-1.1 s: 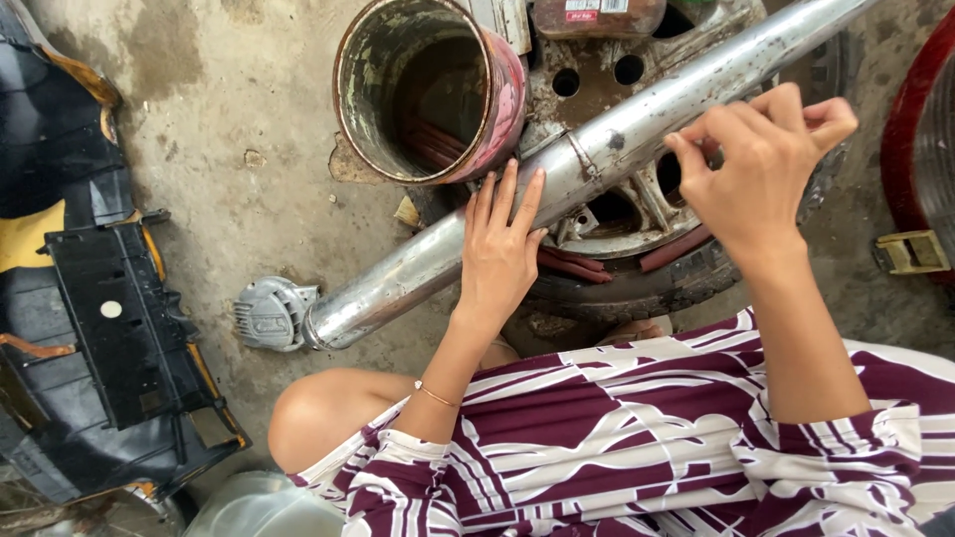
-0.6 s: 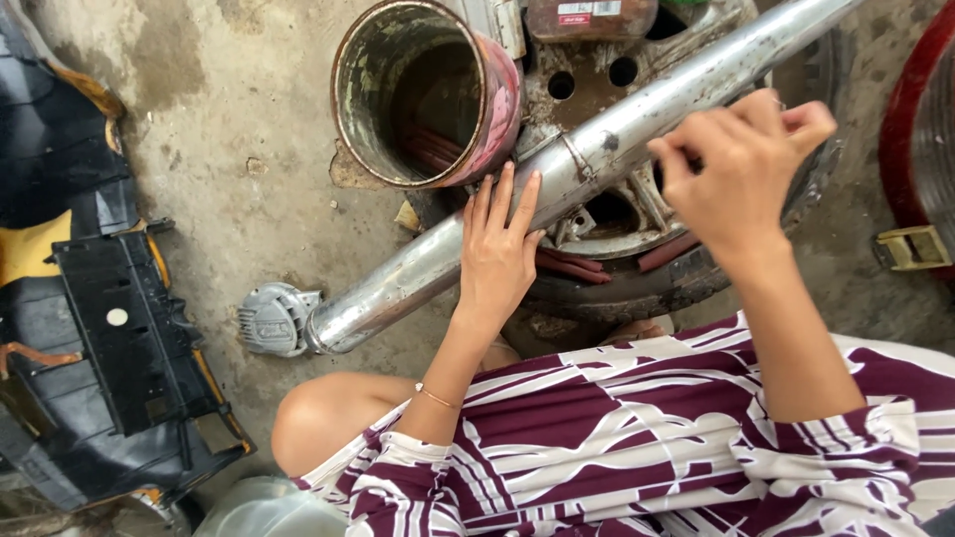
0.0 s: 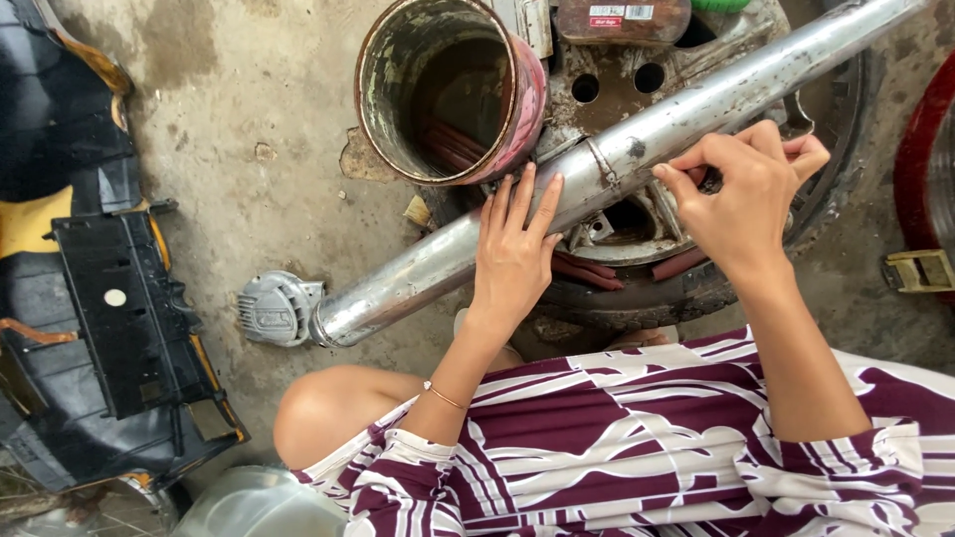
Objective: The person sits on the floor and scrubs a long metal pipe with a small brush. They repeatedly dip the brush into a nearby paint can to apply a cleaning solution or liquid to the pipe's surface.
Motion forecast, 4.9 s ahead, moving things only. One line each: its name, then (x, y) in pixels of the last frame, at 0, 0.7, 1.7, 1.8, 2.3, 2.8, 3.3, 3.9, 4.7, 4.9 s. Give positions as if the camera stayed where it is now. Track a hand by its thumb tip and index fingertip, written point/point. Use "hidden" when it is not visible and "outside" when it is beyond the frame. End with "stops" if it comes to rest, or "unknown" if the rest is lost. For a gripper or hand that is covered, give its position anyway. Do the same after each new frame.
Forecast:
right hand: (653, 164)/(681, 172) (673, 152)/(690, 185) (660, 144)/(685, 177) (647, 158)/(673, 178) (648, 155)/(679, 175) (650, 152)/(678, 174) (657, 143)/(685, 166) (651, 161)/(680, 181) (652, 153)/(685, 180) (655, 151)/(685, 180)

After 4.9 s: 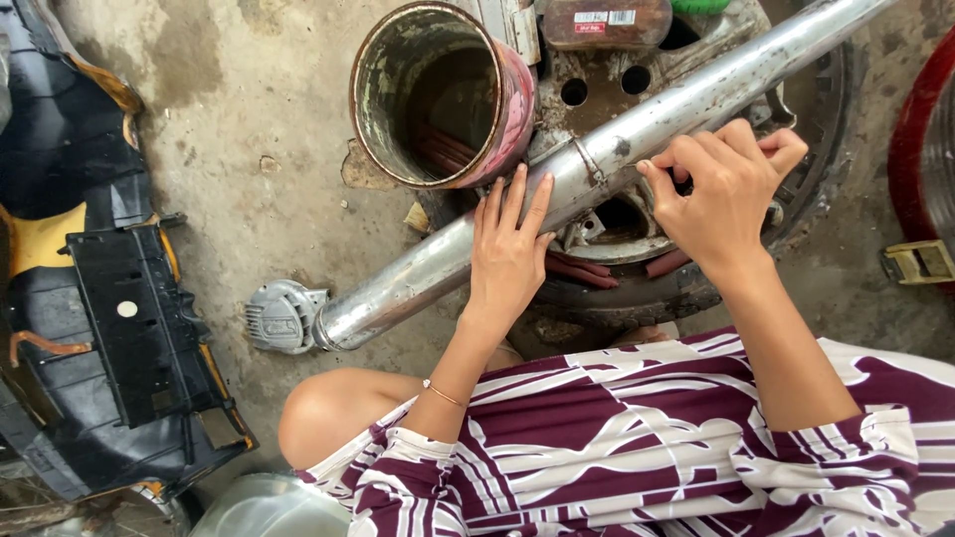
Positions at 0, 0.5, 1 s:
small scrubbing tool: (642, 164) (643, 165) (678, 146)
right hand: (640, 149)/(669, 176) (653, 143)/(659, 164) (679, 125)/(699, 153)

